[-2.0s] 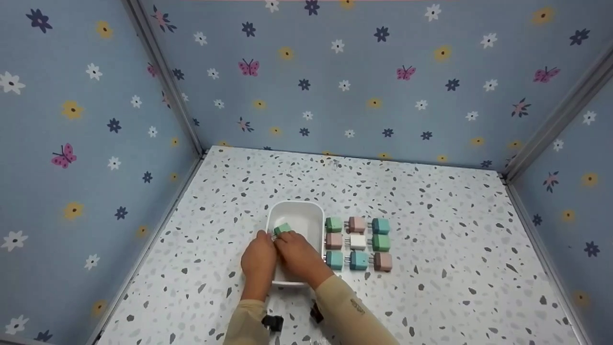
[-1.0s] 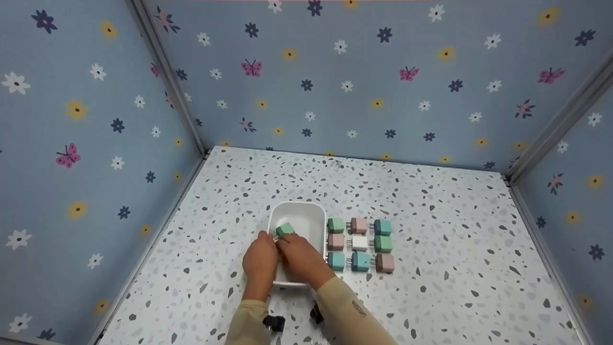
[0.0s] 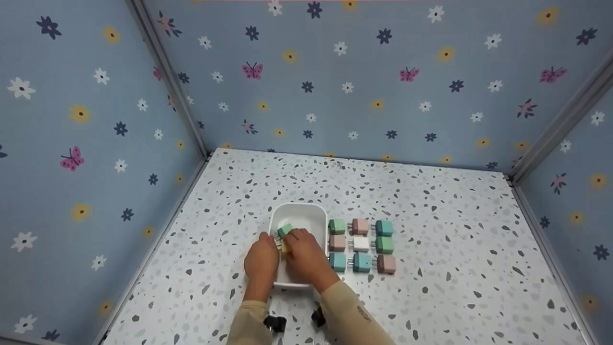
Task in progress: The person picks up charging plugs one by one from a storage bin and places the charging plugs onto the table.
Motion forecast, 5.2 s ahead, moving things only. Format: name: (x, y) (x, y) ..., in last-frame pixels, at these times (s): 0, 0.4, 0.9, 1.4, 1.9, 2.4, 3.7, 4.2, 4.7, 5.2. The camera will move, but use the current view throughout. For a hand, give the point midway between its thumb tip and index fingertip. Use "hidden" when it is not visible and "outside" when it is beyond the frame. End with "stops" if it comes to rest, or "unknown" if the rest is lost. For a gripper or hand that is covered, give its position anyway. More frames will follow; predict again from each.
yellow charging plug: (284, 246) (286, 244) (289, 242) (292, 238) (297, 234) (305, 240) (329, 245) (343, 242) (360, 237) (374, 237)
right hand: (279, 238) (280, 237) (283, 236) (286, 233) (290, 228) (297, 235) (320, 238) (334, 233) (351, 230) (365, 230)

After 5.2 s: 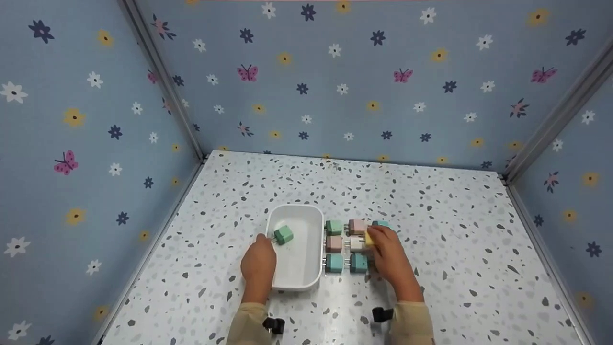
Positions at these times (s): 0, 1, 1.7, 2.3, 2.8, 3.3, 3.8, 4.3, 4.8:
yellow charging plug: (370, 238) (396, 239) (405, 244) stops
right hand: (362, 231) (389, 232) (397, 236) (394, 236) (394, 236) (394, 235) (387, 230) (364, 220) (329, 225)

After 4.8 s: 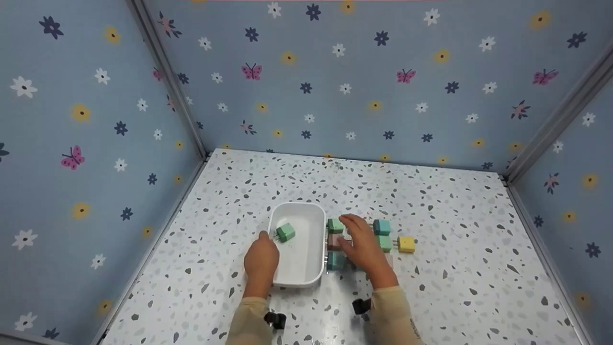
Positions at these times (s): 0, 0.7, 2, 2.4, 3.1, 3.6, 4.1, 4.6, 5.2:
right hand: (331, 222) (302, 238) (277, 230) (273, 233) (275, 232) (278, 234) stops

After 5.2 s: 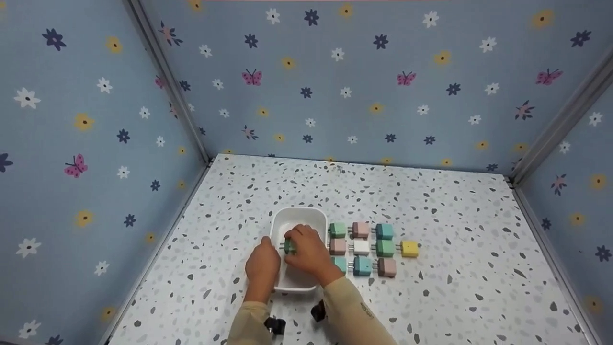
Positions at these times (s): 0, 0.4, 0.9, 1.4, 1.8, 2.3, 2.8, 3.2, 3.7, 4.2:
green charging plug: (290, 246) (296, 249) (300, 258) (309, 257) (318, 256) (327, 255) (342, 255) (352, 255) (362, 255) (375, 255)
right hand: (281, 240) (287, 245) (292, 251) (300, 252) (309, 250) (318, 251) (332, 249) (340, 250) (353, 250) (365, 250)

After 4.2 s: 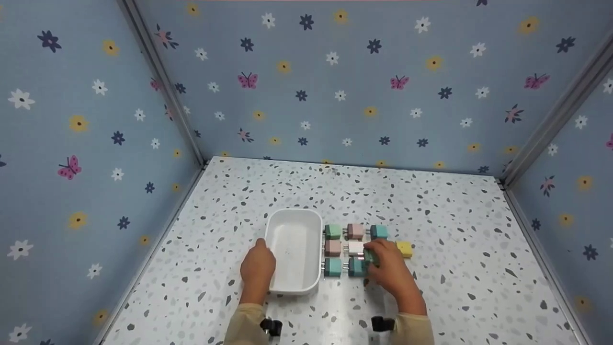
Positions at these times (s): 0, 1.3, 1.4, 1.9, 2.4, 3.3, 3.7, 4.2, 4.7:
green charging plug: (370, 256) (400, 265) (402, 265) stops
right hand: (360, 251) (393, 258) stops

